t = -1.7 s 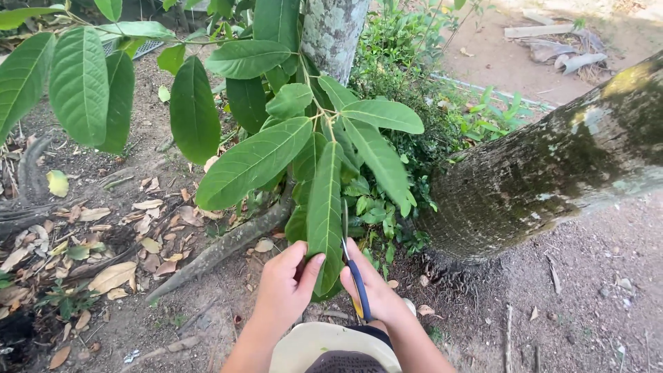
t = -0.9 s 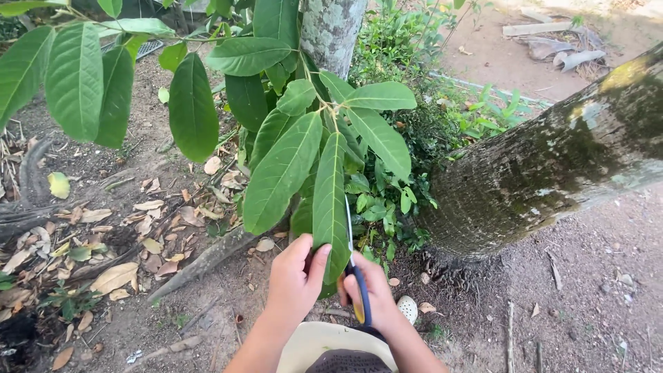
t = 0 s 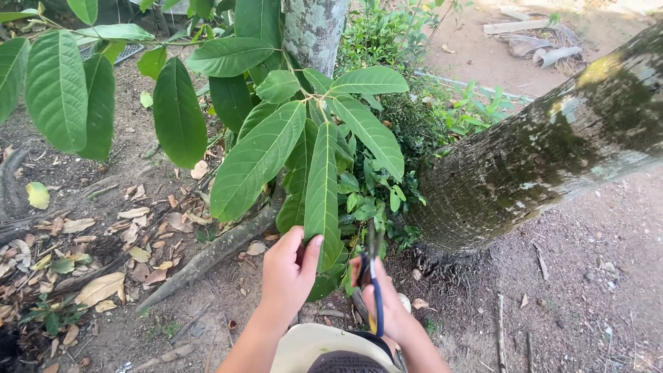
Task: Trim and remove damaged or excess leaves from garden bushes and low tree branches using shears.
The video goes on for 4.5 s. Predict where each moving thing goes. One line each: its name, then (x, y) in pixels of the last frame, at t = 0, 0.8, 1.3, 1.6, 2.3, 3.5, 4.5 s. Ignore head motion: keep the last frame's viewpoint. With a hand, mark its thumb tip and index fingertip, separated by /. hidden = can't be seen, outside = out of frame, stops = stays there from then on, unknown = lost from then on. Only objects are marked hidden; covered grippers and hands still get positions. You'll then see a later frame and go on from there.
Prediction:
blue-handled scissors: (373, 278) (366, 294) (384, 269) (357, 289) (366, 279) (358, 263) (355, 258)
long narrow green leaf: (322, 195) (333, 194) (331, 193) (342, 196) (344, 192) (332, 198) (330, 208)
left hand: (320, 239)/(312, 243) (332, 240)/(324, 239) (329, 239)/(323, 239) (341, 247)/(337, 238) (345, 242)/(340, 239) (338, 249)/(334, 248) (334, 258)/(331, 257)
right hand: (367, 283)/(354, 262) (361, 311)/(342, 282) (373, 276)/(368, 267) (344, 299)/(345, 277) (361, 292)/(349, 285) (346, 267)/(337, 248) (342, 264)/(331, 252)

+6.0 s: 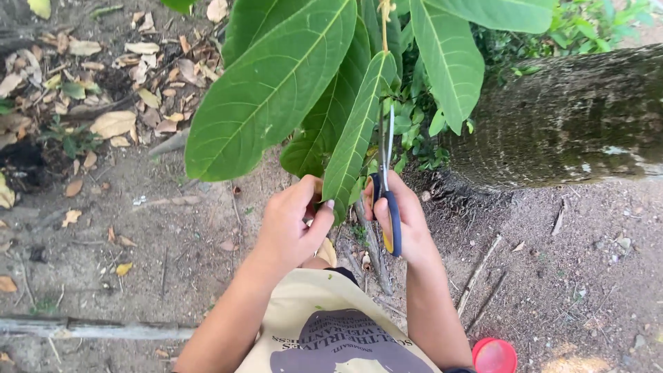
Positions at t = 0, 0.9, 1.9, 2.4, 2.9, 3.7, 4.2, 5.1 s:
blue-handled scissors: (385, 186) (380, 184) (328, 207) (344, 211) (399, 238) (375, 215) (374, 227) (387, 209)
long narrow green leaf: (358, 133) (335, 125) (313, 133) (321, 130) (337, 154) (371, 119) (383, 106) (371, 105)
left hand: (330, 205)/(327, 197) (311, 201)/(307, 193) (274, 209)/(268, 199) (284, 209)/(278, 198) (323, 232)/(314, 227) (338, 198)/(335, 188) (350, 185)/(350, 177) (343, 180)/(341, 174)
right hand: (374, 200)/(365, 194) (370, 205)/(364, 192) (312, 218)/(315, 194) (333, 231)/(328, 200) (388, 258)/(382, 228) (364, 233)/(356, 195) (362, 247)/(354, 197) (375, 228)/(367, 202)

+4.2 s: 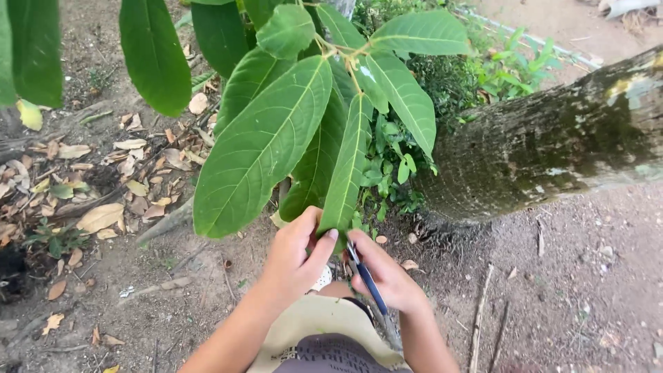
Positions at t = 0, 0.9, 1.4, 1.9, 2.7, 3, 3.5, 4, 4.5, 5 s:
blue-handled scissors: (359, 267) (367, 250) (377, 228) (360, 252) (362, 252) (361, 254) (350, 248) (357, 237) (353, 234) (353, 232)
long narrow green leaf: (347, 168) (337, 168) (336, 174) (338, 174) (353, 169) (345, 172) (332, 178) (343, 178) (342, 195) (338, 197)
left hand: (332, 233)/(330, 227) (325, 231)/(323, 226) (327, 237)/(328, 224) (333, 237)/(333, 225) (343, 226)/(339, 219) (342, 234)/(343, 220) (335, 229)/(326, 219) (340, 221)/(342, 217) (339, 231)/(343, 228) (338, 228)/(345, 217)
right hand: (351, 286)/(338, 244) (360, 268)/(351, 247) (364, 243)/(365, 240) (346, 273)/(351, 249) (345, 259)/(353, 249) (353, 265)/(347, 216) (335, 265)/(347, 248) (345, 256)/(340, 232) (348, 250)/(348, 218) (348, 242)/(342, 201)

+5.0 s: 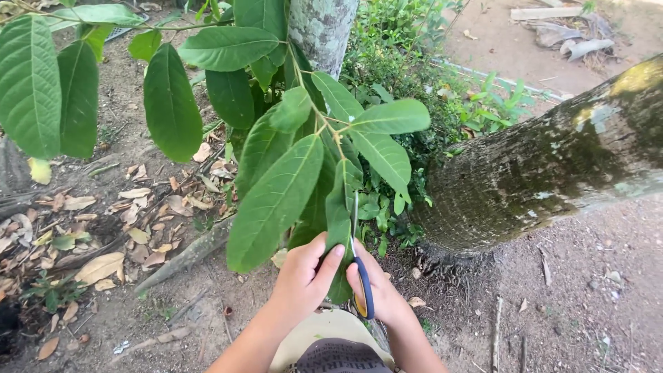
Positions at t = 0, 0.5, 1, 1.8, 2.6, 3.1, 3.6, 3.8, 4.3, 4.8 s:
blue-handled scissors: (355, 257) (354, 291) (360, 284) (348, 299) (354, 281) (336, 293) (346, 287) (351, 291) (334, 313) (294, 299)
long narrow green leaf: (340, 223) (332, 226) (341, 239) (336, 246) (325, 253) (316, 248) (314, 245) (323, 241) (330, 270) (267, 269)
left hand: (342, 251)/(347, 242) (326, 248)/(325, 244) (334, 256)/(332, 254) (325, 259)/(322, 258) (322, 256)/(319, 242) (312, 258)/(306, 252) (308, 259)/(302, 245) (313, 263)/(307, 251) (300, 284)/(306, 271) (266, 288)/(260, 281)
right hand: (351, 266)/(343, 230) (347, 305)/(335, 286) (352, 300)/(359, 293) (336, 316)/(331, 274) (349, 299)/(351, 290) (327, 309)/(321, 268) (335, 309)/(340, 289) (342, 308)/(338, 267) (328, 346)/(305, 279) (296, 332)/(287, 303)

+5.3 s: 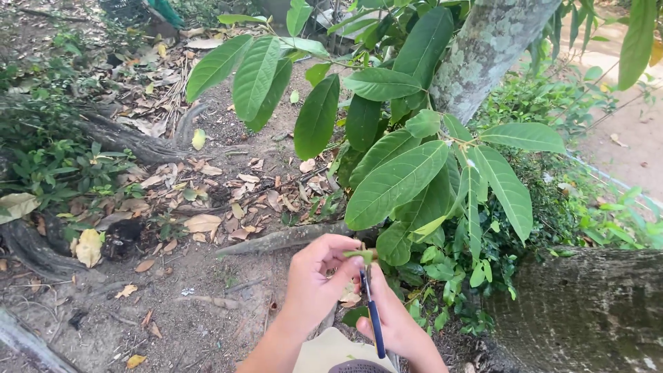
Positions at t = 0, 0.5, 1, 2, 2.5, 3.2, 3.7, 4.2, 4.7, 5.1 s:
blue-handled scissors: (370, 300) (391, 277) (387, 281) (403, 283) (415, 281) (418, 305) (412, 307) (407, 289) (424, 279) (420, 294)
long narrow green leaf: (358, 255) (369, 256) (380, 255) hidden hidden hidden hidden hidden hidden hidden
broad green leaf: (397, 183) (397, 183) (397, 183) (397, 183) (397, 183) (425, 223) (414, 231) (402, 215) (422, 221) (420, 222)
left hand: (356, 260)/(358, 247) (365, 259)/(359, 255) (376, 252)/(374, 247) (382, 249)/(380, 242) (316, 212)/(308, 193) (415, 272)/(414, 249) (406, 278)/(412, 258) (391, 263)/(397, 248) (406, 271)/(414, 260) (403, 268)/(410, 253)
right hand: (358, 321)/(366, 259) (373, 292)/(382, 291) (372, 305)/(375, 267) (396, 290)/(388, 272) (400, 289)/(399, 283) (406, 312)/(407, 279) (398, 312)/(411, 277) (389, 293)/(393, 289) (409, 286)/(407, 269) (416, 292)/(407, 286)

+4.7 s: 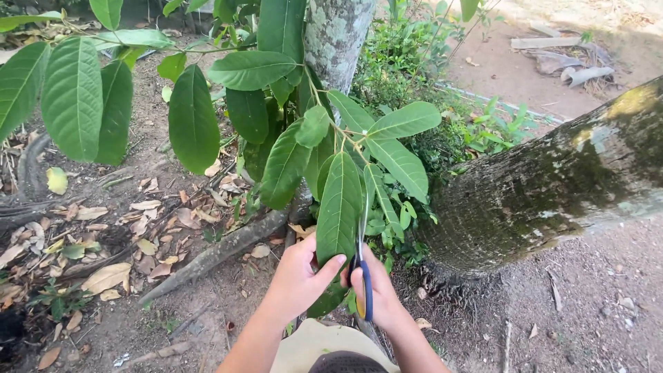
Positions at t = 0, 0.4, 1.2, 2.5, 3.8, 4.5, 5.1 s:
blue-handled scissors: (360, 259) (362, 274) (359, 281) (363, 266) (305, 269) (303, 262) (329, 257)
broad green leaf: (339, 212) (335, 215) (342, 224) (337, 216) (264, 223) (254, 226) (293, 229)
left hand: (342, 262)/(345, 247) (337, 260)/(339, 242) (345, 273)/(348, 255) (339, 269)/(342, 255) (260, 271)/(257, 258) (246, 272)/(242, 267) (277, 272)/(269, 261)
right hand: (349, 273)/(342, 255) (358, 275)/(348, 270) (345, 283)/(348, 270) (357, 284)/(350, 268) (301, 291)/(305, 286) (308, 285)/(293, 280) (321, 275)/(320, 264)

